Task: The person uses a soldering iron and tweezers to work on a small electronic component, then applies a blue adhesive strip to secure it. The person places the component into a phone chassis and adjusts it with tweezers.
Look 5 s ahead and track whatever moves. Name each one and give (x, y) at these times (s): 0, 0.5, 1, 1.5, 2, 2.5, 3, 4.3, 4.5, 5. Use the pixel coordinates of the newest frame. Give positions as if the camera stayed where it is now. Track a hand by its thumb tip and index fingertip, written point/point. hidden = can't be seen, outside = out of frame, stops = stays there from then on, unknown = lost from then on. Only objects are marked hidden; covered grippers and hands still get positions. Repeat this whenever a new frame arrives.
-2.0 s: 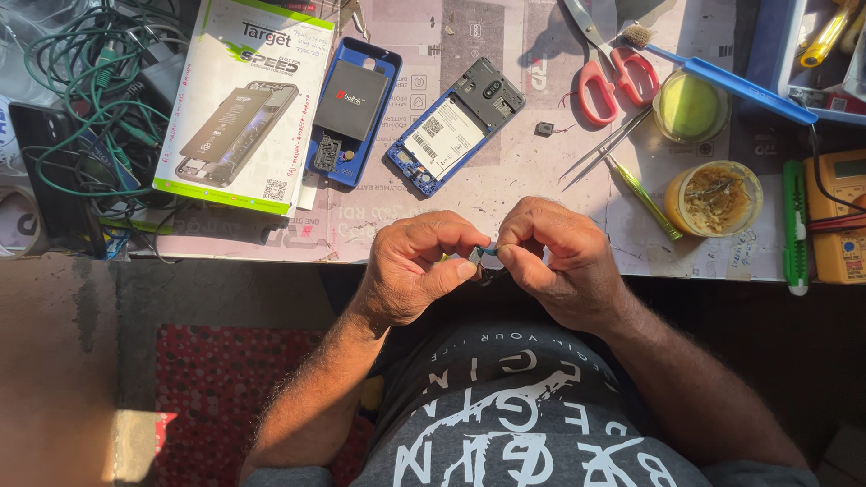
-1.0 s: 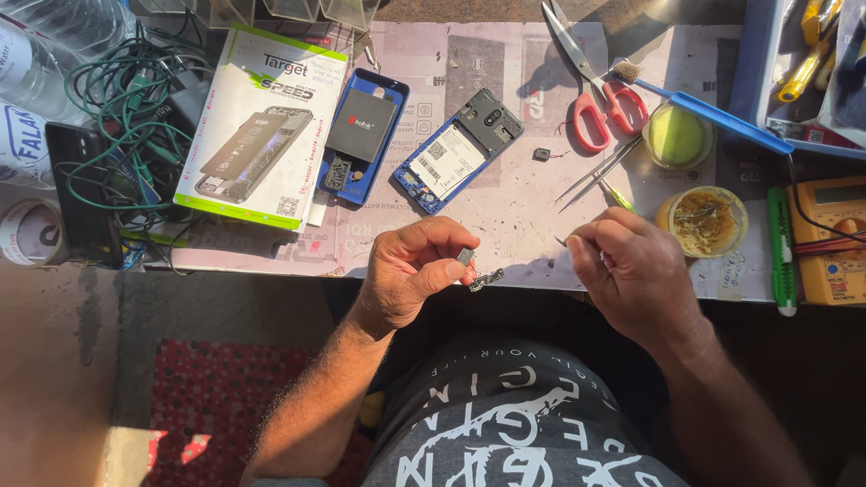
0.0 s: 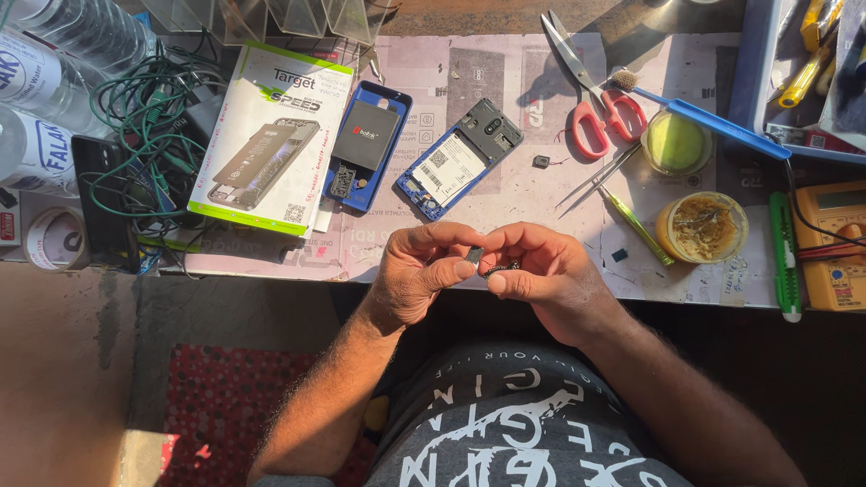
small black circuit board: (491, 265) (490, 257) (508, 241) (507, 239) (495, 252) (509, 240) (531, 228) (472, 243) stops
open blue phone chassis: (459, 160) (459, 160) (455, 164) (445, 175) (458, 194) stops
left hand: (468, 272)/(474, 243) (452, 259)/(450, 206) (445, 216)/(417, 163) (455, 240)/(414, 174) (412, 232)/(409, 204) (413, 233)/(405, 226) (424, 242)/(411, 244) (442, 255)/(449, 235) (451, 258)/(445, 233) (455, 258)/(448, 237)
right hand: (497, 285)/(486, 250) (495, 263)/(492, 256) (508, 257)/(510, 249) (505, 254)/(510, 247) (494, 260)/(494, 250) (497, 239)/(504, 234) (517, 226)/(524, 222) (475, 256)/(473, 237) (475, 263)/(475, 231) (496, 257)/(484, 229)

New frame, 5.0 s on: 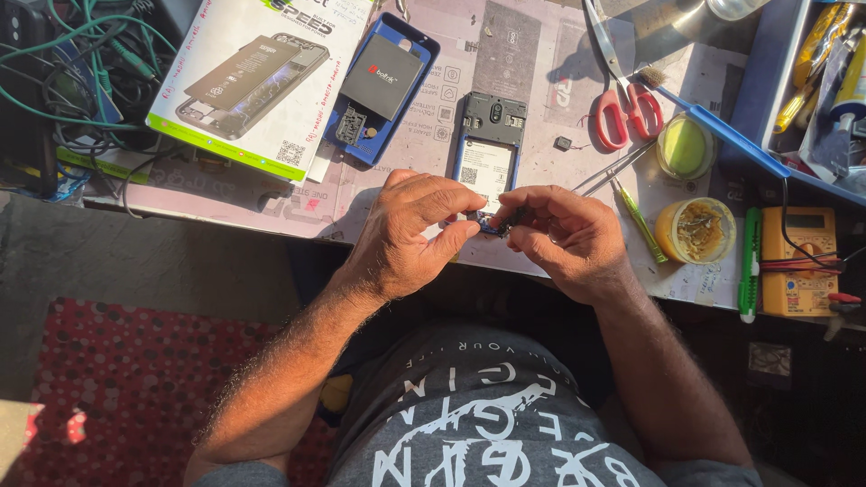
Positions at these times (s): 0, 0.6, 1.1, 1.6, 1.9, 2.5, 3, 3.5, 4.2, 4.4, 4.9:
small black circuit board: (503, 222) (496, 235) (493, 241) (485, 236) (487, 237) (484, 232) (482, 232) (483, 234) stops
left hand: (478, 232)/(479, 208) (475, 234)/(476, 209) (474, 241)/(475, 216) (470, 245)/(470, 222) (476, 244)/(470, 224) (478, 247)/(467, 225) (480, 246)/(463, 229) (481, 245)/(464, 230) (479, 246)/(462, 229) stops
right hand: (518, 236)/(507, 204) (512, 251)/(503, 226) (504, 259)/(503, 238) (497, 256)/(500, 234) (505, 257)/(505, 236) (504, 244)/(507, 228) (498, 244)/(506, 227) (499, 249)/(506, 232) (499, 254)/(507, 231) (499, 253)/(507, 234) (504, 253)/(513, 231)

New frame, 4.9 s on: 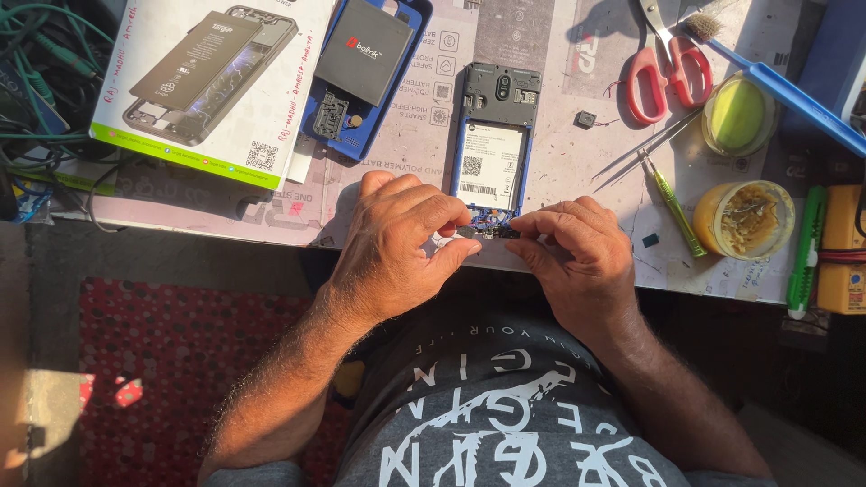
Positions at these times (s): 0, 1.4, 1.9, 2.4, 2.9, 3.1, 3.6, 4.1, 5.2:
small black circuit board: (489, 233) (492, 238) (491, 227) (489, 233) (488, 233) (490, 230) (490, 234) (490, 236) (494, 255)
left hand: (478, 249)/(459, 230) (477, 256)/(464, 237) (484, 241)/(466, 224) (480, 248)/(467, 226) (482, 249)/(469, 224) (479, 252)/(471, 208) (474, 251)/(472, 207) (472, 250)/(475, 215) (481, 251)/(492, 237)
right hand: (508, 248)/(519, 224) (506, 253)/(517, 235) (506, 244)/(517, 226) (505, 251)/(515, 234) (503, 249)/(513, 230) (504, 250)/(514, 231) (507, 252)/(516, 233) (507, 252)/(516, 233) (506, 264)/(517, 245)

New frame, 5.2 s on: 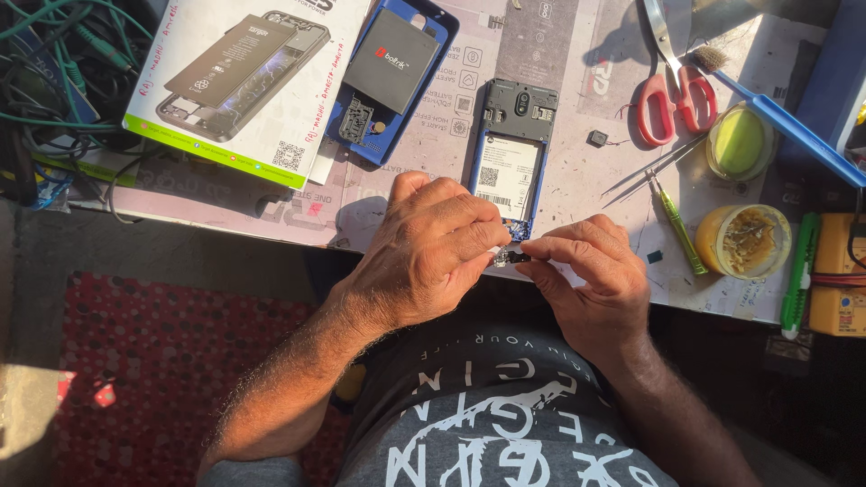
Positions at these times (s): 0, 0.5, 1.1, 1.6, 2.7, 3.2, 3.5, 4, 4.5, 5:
small black circuit board: (506, 257) (507, 263) (510, 266) (507, 256) (494, 235) (503, 231) (501, 230) (504, 229) stops
left hand: (494, 252)/(507, 238) (492, 262)/(509, 250) (495, 270)/(501, 259) (490, 260)/(498, 252) (474, 254)/(487, 205) (475, 239)/(483, 213) (481, 238)/(484, 214) (498, 247)/(496, 221) (487, 241)/(494, 224) (481, 229)/(492, 221)
right hand: (516, 267)/(528, 248) (521, 272)/(532, 256) (517, 276)/(528, 259) (515, 267)/(524, 248) (504, 251)/(516, 232) (517, 246)/(526, 229) (514, 250)/(523, 232) (511, 247)/(522, 226) (532, 238)/(538, 211) (527, 239)/(519, 217)

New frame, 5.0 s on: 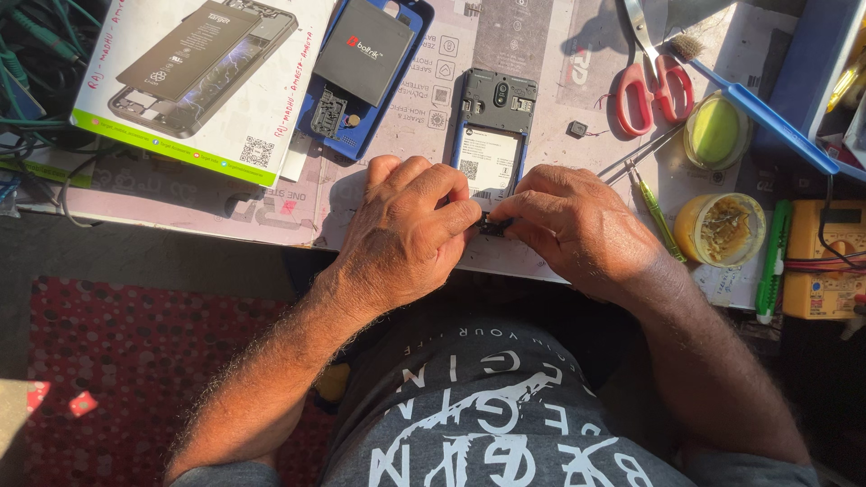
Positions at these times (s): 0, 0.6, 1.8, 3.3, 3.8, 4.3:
metal tweezers: (640, 157) (640, 157) (687, 171) (593, 238) (609, 243) (623, 239)
right hand: (509, 236)/(500, 214) (513, 222)/(505, 209) (668, 184)/(682, 170) (520, 242)/(531, 224) (532, 242)/(543, 227) (541, 237)/(558, 223)

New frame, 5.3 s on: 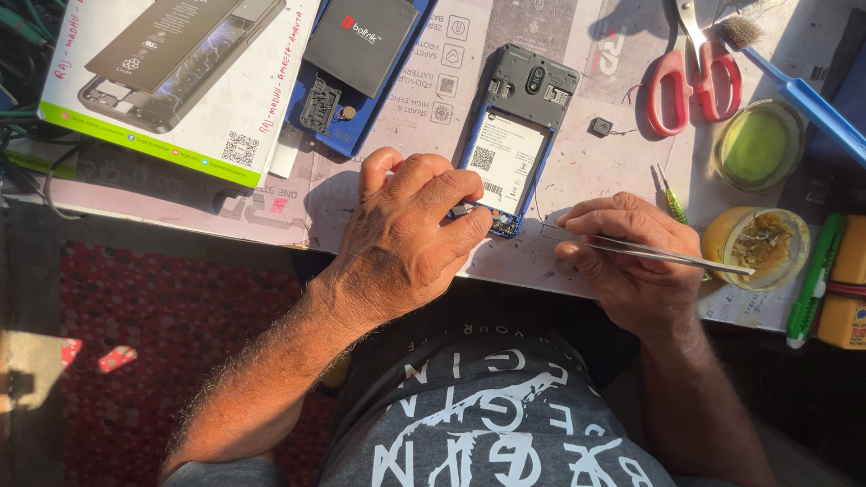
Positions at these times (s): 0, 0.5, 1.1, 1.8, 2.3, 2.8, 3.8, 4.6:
metal tweezers: (647, 252) (514, 272) (510, 271) (510, 269) stops
left hand: (472, 235)/(479, 224) (474, 238)/(478, 226) (472, 236)/(476, 220) (470, 236)/(477, 217) (475, 237)/(476, 228) (475, 239)/(481, 220) (468, 246)/(472, 233) (470, 235)/(464, 234)
right hand: (558, 245)/(578, 228) (504, 253)/(511, 225) (500, 247)/(506, 228) (500, 243)/(506, 227) (498, 243)/(503, 225) (503, 245)/(499, 232) (503, 250)/(505, 224) (500, 239)/(498, 220)

